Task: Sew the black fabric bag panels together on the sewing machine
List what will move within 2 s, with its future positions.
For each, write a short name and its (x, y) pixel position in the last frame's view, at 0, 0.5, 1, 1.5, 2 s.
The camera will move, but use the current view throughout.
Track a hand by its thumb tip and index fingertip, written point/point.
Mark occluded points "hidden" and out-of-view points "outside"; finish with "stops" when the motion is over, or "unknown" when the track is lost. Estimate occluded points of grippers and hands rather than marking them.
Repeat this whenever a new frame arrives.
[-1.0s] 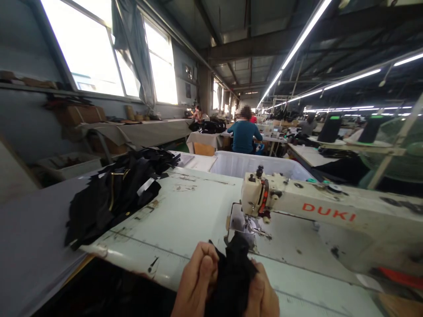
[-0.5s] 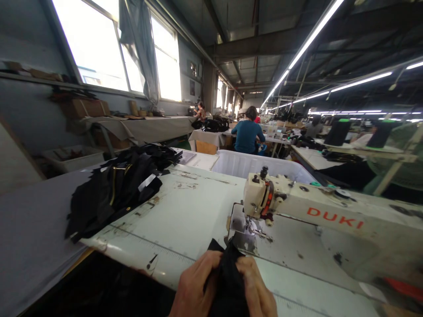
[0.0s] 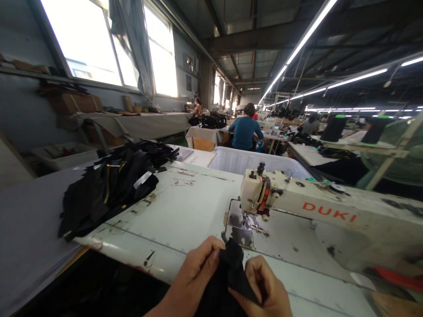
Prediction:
black fabric bag panel with gold zipper: (228, 282) (234, 275) (229, 283) (234, 282) (221, 282)
left hand: (221, 249)/(222, 266) (232, 274)/(230, 277) (213, 266)/(219, 274) (216, 262)/(223, 258) (212, 254)/(217, 262)
right hand: (230, 284)/(247, 289) (244, 270)/(238, 262) unknown

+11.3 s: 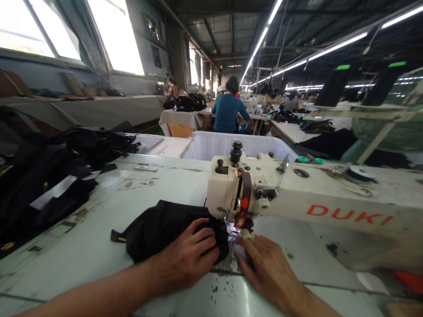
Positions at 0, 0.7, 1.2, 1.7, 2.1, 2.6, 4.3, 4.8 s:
black fabric bag panel with gold zipper: (172, 232) (168, 230) (170, 227) (173, 226) (171, 226) (172, 218) (120, 221) (60, 292)
left hand: (215, 255)/(222, 255) (224, 258)/(222, 243) (218, 238)/(222, 239) (220, 248)/(224, 250) (214, 257)/(221, 259) (213, 246)/(221, 245) (159, 227)/(165, 212) outside
right hand: (241, 252)/(235, 245) (229, 248)/(223, 242) (229, 239)/(234, 237) (229, 253)/(227, 254) (235, 264)/(224, 254) (229, 253)/(224, 241) (230, 265)/(226, 255) unknown

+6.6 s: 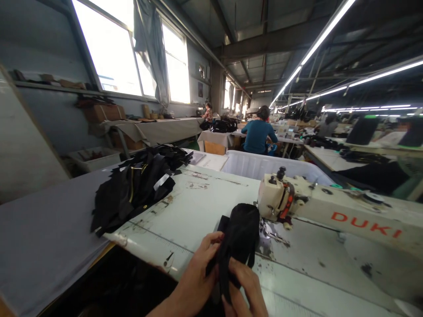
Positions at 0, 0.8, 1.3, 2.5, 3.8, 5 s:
black fabric bag panel with gold zipper: (237, 248) (229, 250) (239, 254) (231, 262) (221, 267) (224, 267)
left hand: (223, 260)/(232, 250) (224, 269)/(238, 250) (232, 270)/(235, 266) (213, 233)/(218, 233) (205, 249)/(209, 255) (210, 265)/(216, 268)

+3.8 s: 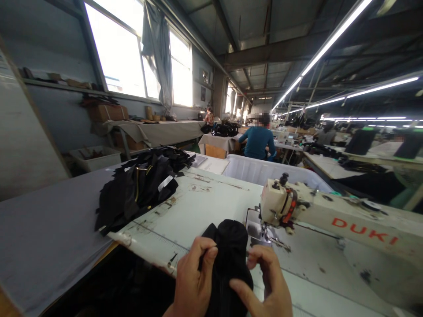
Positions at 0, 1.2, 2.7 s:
black fabric bag panel with gold zipper: (228, 266) (230, 266) (234, 231)
left hand: (212, 248)/(216, 254) (217, 263)/(223, 267) (276, 256)/(286, 267)
right hand: (237, 274)/(248, 259) (241, 281)/(245, 289) (264, 249)/(255, 243)

